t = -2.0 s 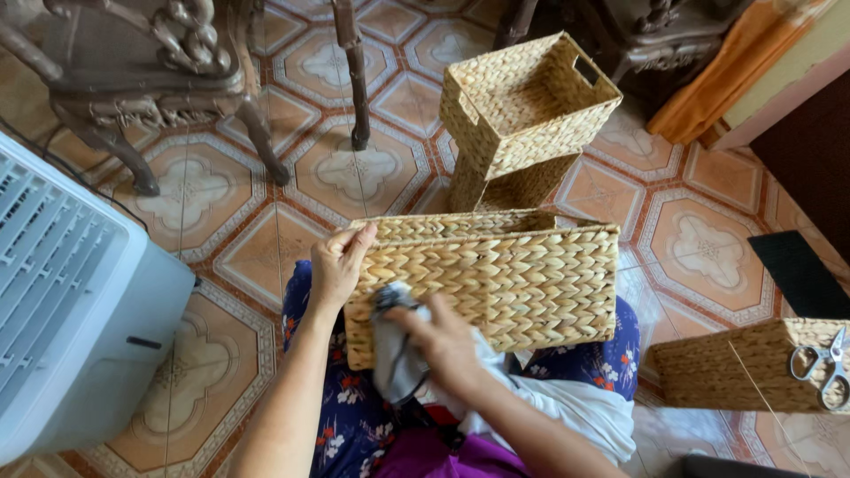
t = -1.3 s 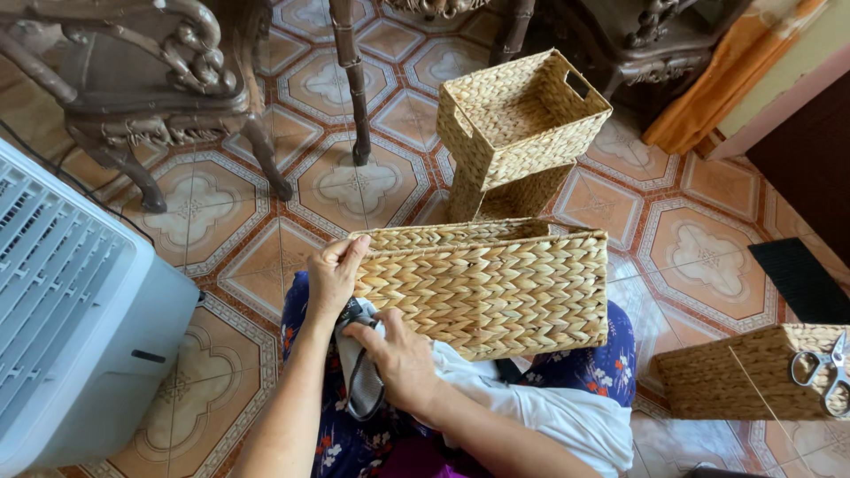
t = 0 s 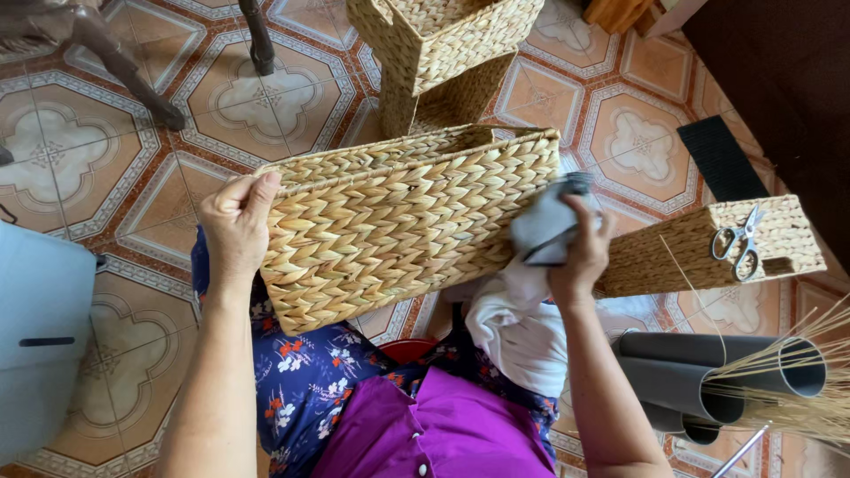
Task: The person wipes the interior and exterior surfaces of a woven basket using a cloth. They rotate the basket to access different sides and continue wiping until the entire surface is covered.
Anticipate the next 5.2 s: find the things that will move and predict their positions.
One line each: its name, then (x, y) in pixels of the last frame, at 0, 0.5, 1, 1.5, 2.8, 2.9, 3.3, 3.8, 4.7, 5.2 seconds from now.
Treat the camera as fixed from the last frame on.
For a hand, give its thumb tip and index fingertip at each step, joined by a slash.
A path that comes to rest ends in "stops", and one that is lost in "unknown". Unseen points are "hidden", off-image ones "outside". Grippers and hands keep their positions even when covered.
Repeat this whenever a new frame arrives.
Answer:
white and grey cloth: (531, 281) (475, 262) (423, 272) (459, 282) (493, 297) (457, 308) (445, 285) (477, 261) (411, 302) (514, 285)
left hand: (273, 176)/(276, 186) (277, 179)/(279, 178) (274, 179)/(275, 181) (288, 186)/(287, 197) (283, 184)/(280, 199) (280, 182)/(280, 194) (278, 177)/(278, 185) (275, 176)/(272, 191) (277, 182)/(281, 188) (297, 190)/(295, 201)
right hand: (566, 232)/(566, 197) (495, 203)/(476, 163) (386, 231)/(358, 193) (473, 246)/(442, 210) (498, 251)/(506, 223) (457, 243)/(463, 220) (445, 237)/(423, 201) (489, 196)/(486, 160) (331, 263)/(302, 233) (545, 206)/(548, 185)

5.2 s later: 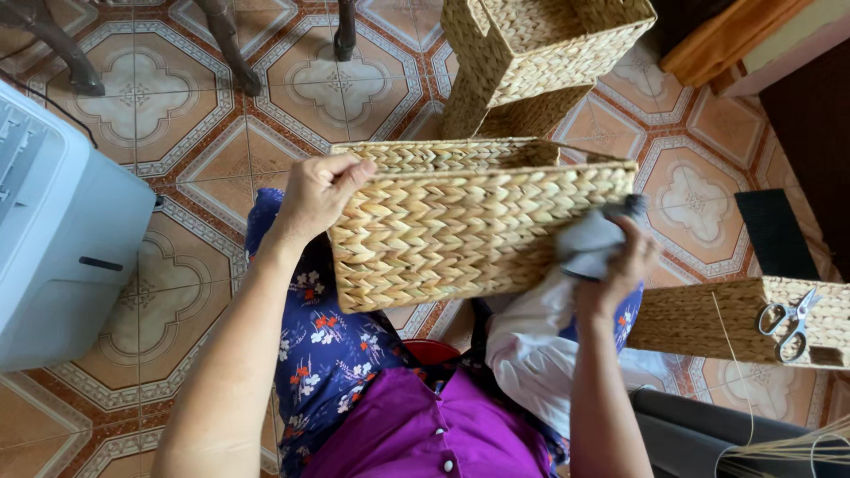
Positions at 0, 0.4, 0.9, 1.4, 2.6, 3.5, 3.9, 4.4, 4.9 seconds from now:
woven rectangular basket: (475, 223) (467, 224) (463, 224) (467, 217) (470, 224) (470, 222) (472, 231) (475, 224) (456, 217)
white and grey cloth: (555, 303) (564, 319) (555, 327) (521, 317) (556, 309) (494, 335) (508, 308) (587, 322) (722, 396)
left hand: (378, 166)/(370, 177) (447, 216)/(414, 227) (416, 217)/(386, 237) (426, 194)/(392, 203) (428, 188)/(398, 205) (430, 191)/(396, 210) (430, 192)/(387, 215) (477, 193)/(462, 184) (621, 184)/(592, 188)
right hand: (604, 232)/(612, 211) (598, 253)/(626, 247) (585, 273)/(622, 267) (515, 271)/(534, 250) (567, 256)/(596, 233) (497, 292)/(484, 272) (515, 264)/(513, 224) (668, 267)/(674, 252) (778, 313)/(756, 292)

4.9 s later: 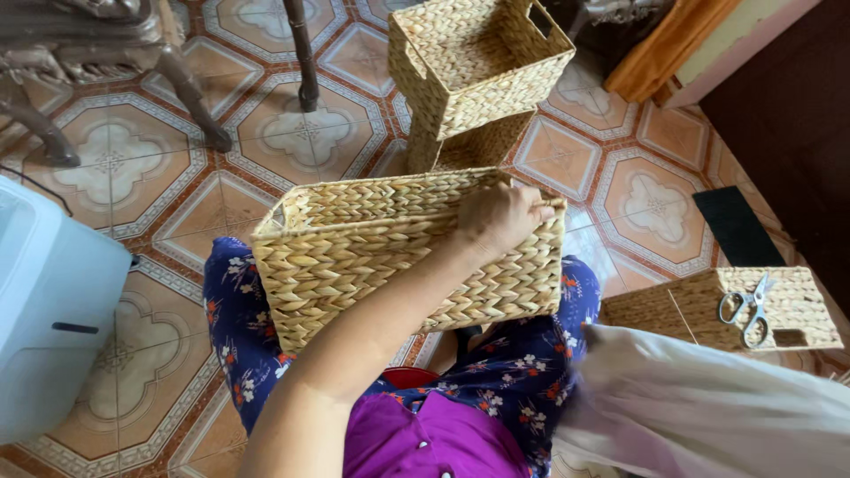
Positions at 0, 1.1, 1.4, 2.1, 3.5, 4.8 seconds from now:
woven rectangular basket: (409, 255) (436, 313) (435, 288) (435, 280) (442, 267) (434, 280)
white and grey cloth: (691, 405) (573, 388) (602, 363) (474, 352) (433, 393) (500, 371)
left hand: (557, 209)/(533, 214) (312, 254)/(316, 274) (330, 244)/(322, 267) (331, 253)/(319, 271) (333, 233)/(323, 256) (331, 242)/(325, 263)
right hand: (728, 316)/(707, 297) (574, 359)/(575, 328) (635, 359)/(618, 325) (479, 341)/(472, 298) (402, 395)/(371, 367) (507, 328)/(513, 304)

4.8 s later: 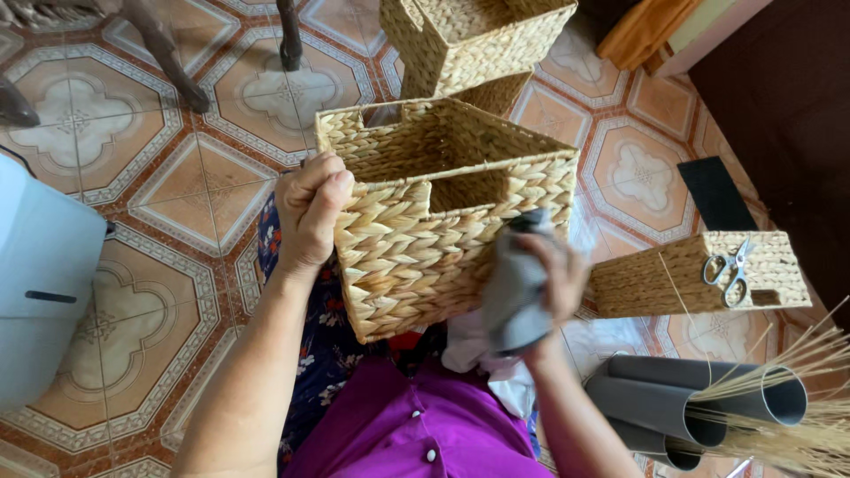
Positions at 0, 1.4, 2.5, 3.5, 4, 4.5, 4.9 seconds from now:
white and grey cloth: (507, 303) (451, 281) (510, 302) (473, 290) (534, 274) (403, 319) (522, 301)
right hand: (513, 263)/(521, 238) (459, 239)/(433, 217) (540, 259)/(541, 236) (481, 249)/(480, 218) (553, 205)/(564, 184) (352, 304)/(316, 268) (546, 253)/(545, 224)

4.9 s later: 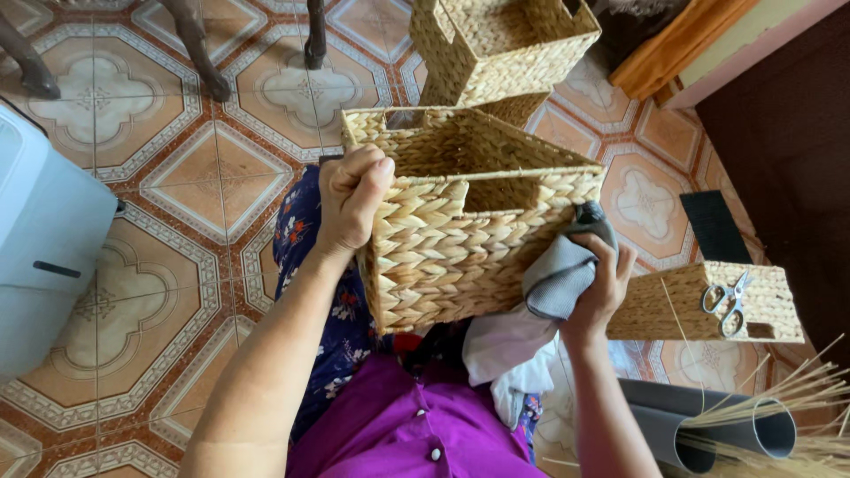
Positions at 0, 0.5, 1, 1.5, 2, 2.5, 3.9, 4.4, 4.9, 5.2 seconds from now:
white and grey cloth: (538, 305) (460, 331) (520, 304) (470, 293) (481, 279) (455, 286) (476, 313) (526, 276) (532, 329) (544, 329)
left hand: (383, 160)/(370, 189) (367, 156)/(370, 183) (372, 158)/(371, 180) (376, 158)/(371, 180) (366, 160)/(366, 183) (366, 162)/(361, 187) (354, 150)/(358, 184) (367, 153)/(366, 185) (544, 193)/(544, 160) (585, 204)/(560, 198)
right hand: (564, 261)/(566, 232) (383, 328)/(364, 306) (558, 277)/(559, 252) (477, 263)/(471, 237) (490, 236)/(488, 206) (471, 244)/(455, 212) (441, 293)/(440, 273) (560, 232)/(561, 203) (589, 265)/(577, 265) (604, 278)/(591, 268)

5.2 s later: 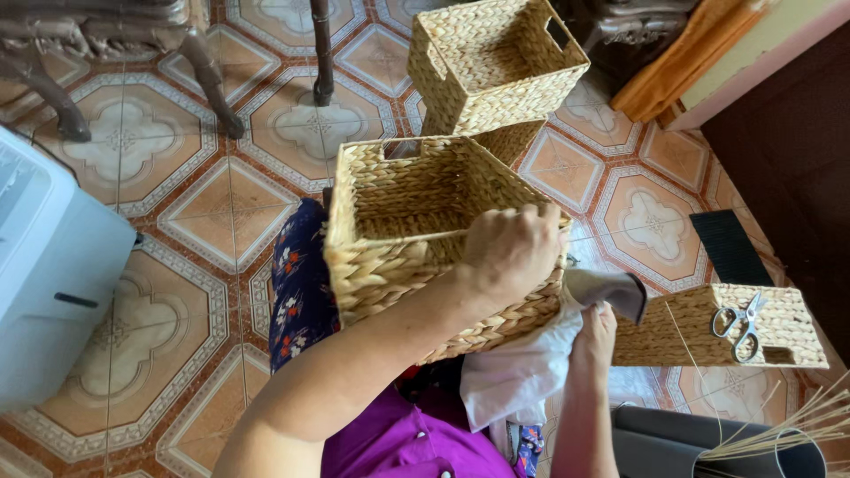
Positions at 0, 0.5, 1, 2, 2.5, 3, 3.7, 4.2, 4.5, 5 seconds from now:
woven rectangular basket: (441, 246) (434, 227) (440, 221) (432, 222) (433, 227) (430, 245) (429, 238) (431, 239) (435, 247) (422, 244)
white and grey cloth: (538, 352) (649, 391) (565, 334) (555, 338) (552, 345) (549, 360) (563, 339) (411, 261) (448, 270) (524, 292)
left hand: (565, 228)/(541, 222) (322, 117)/(320, 170) (308, 127)/(311, 157) (420, 290)/(413, 274) (394, 276)/(389, 276) (430, 223)/(434, 208) (300, 158)/(311, 179) (292, 161)/(307, 179) (303, 164)/(316, 185) (297, 166)/(312, 190)
right hand: (595, 299)/(582, 290) (742, 346)/(721, 330) (600, 266)/(585, 245) (591, 282)/(577, 259) (583, 300)/(577, 279) (588, 318)/(576, 296) (611, 294)/(602, 272) (320, 218)/(301, 177) (416, 225)/(394, 197) (551, 241)/(558, 203)

